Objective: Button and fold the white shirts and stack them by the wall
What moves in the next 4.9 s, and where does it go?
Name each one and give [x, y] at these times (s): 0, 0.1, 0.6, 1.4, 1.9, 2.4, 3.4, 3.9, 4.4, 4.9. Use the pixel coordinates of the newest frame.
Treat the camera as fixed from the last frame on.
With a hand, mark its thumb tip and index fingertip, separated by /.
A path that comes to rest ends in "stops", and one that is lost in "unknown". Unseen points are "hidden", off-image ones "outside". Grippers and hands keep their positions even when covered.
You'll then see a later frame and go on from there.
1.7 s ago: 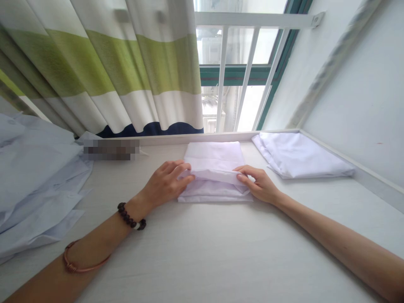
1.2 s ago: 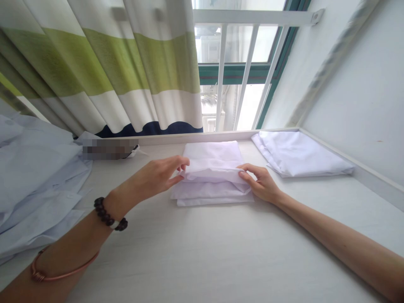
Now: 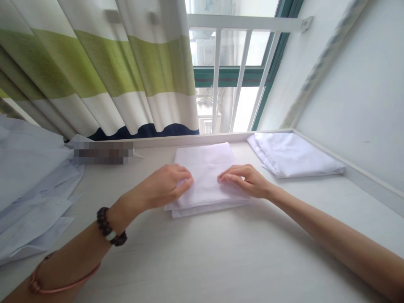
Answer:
folded white shirt: [206, 178] [206, 178] [204, 196] [199, 214] [203, 199] [210, 178] [248, 152] [304, 137] [299, 146] [302, 143]
left hand: [193, 180]/[194, 185] [196, 162]/[197, 162] [199, 179]/[200, 168] [193, 173]/[186, 159] [179, 186]/[187, 171] [169, 156]/[178, 159] [218, 148]/[201, 132] [276, 136]/[248, 124] unknown
right hand: [225, 176]/[217, 183] [218, 166]/[213, 162] [214, 190]/[213, 177] [216, 176]/[227, 170] [226, 158]/[215, 152] [230, 151]/[224, 150] [260, 142]/[261, 137] [311, 133]/[319, 128] [309, 144]/[314, 137] [292, 143]/[291, 137]

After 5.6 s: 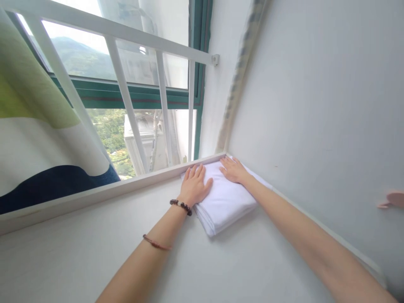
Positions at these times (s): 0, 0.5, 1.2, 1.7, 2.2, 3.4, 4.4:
left hand: [210, 179]/[206, 168] [227, 218]/[218, 187] [208, 180]/[203, 167] [221, 221]/[205, 181] [159, 233]/[155, 208] unknown
right hand: [220, 167]/[220, 159] [233, 176]/[236, 164] [219, 166]/[220, 158] [232, 178]/[234, 166] [184, 201]/[192, 184] [112, 263]/[116, 248] [111, 262]/[117, 246]

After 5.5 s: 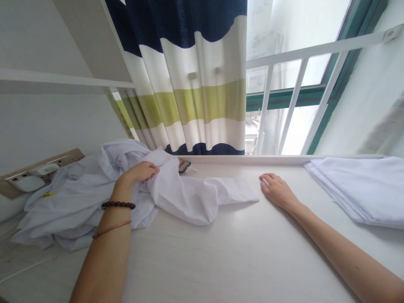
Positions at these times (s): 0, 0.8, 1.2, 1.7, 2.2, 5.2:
crumpled white shirt: [174, 187] [190, 183] [219, 213] [232, 190] [248, 215] [244, 196]
left hand: [164, 170]/[157, 173] [203, 177]/[204, 178] [235, 216]/[239, 199] [193, 177]/[191, 175] [221, 209]/[215, 209] [225, 157]/[227, 156]
right hand: [263, 182]/[259, 178] [259, 179]/[256, 177] [241, 193]/[234, 180] [274, 169]/[264, 165] [294, 154]/[282, 152] [304, 154]/[297, 151]

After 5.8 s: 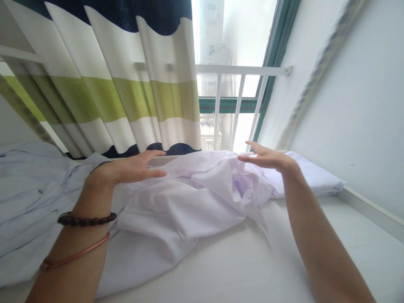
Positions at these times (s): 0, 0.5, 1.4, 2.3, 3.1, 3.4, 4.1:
crumpled white shirt: [186, 206] [188, 203] [188, 204] [201, 195] [216, 154] [209, 148] [209, 175]
left hand: [166, 172]/[164, 154] [195, 190]/[196, 182] [188, 153]/[185, 156] [187, 164]/[187, 165] [188, 192]/[193, 170] [198, 179]/[201, 169] unknown
right hand: [240, 160]/[245, 145] [239, 155]/[230, 148] [219, 190]/[210, 174] [248, 138]/[252, 128] [235, 131]/[229, 133] [226, 142]/[225, 144] [221, 140]/[211, 148]

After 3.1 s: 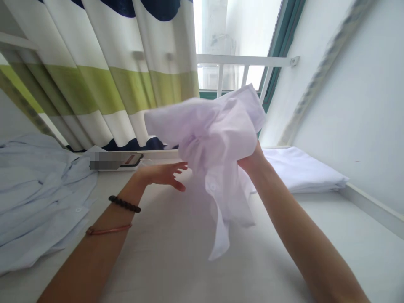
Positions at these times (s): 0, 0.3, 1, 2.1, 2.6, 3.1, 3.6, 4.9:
crumpled white shirt: [215, 147] [208, 141] [207, 169] [217, 165] [215, 180] [230, 169] [229, 183] [229, 170]
left hand: [186, 185]/[192, 164] [197, 173]/[200, 163] unknown
right hand: [235, 123]/[229, 125] [226, 135]/[225, 137] [221, 133]/[211, 141] [243, 123]/[239, 124] [233, 150]/[233, 127] [261, 127]/[261, 133] [249, 166]/[241, 162] [264, 111]/[265, 126]

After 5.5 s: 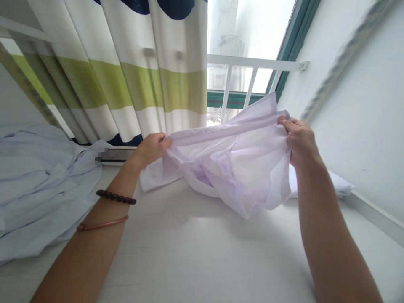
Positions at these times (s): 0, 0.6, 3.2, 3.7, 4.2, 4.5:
crumpled white shirt: [230, 160] [231, 163] [201, 205] [198, 201] [199, 212] [198, 204]
left hand: [171, 142]/[170, 145] [174, 150]/[173, 135] unknown
right hand: [276, 118]/[270, 122] [298, 117]/[292, 124] [246, 130]/[237, 131] [229, 123]/[228, 121] [220, 174]/[227, 165] [238, 164]/[235, 159]

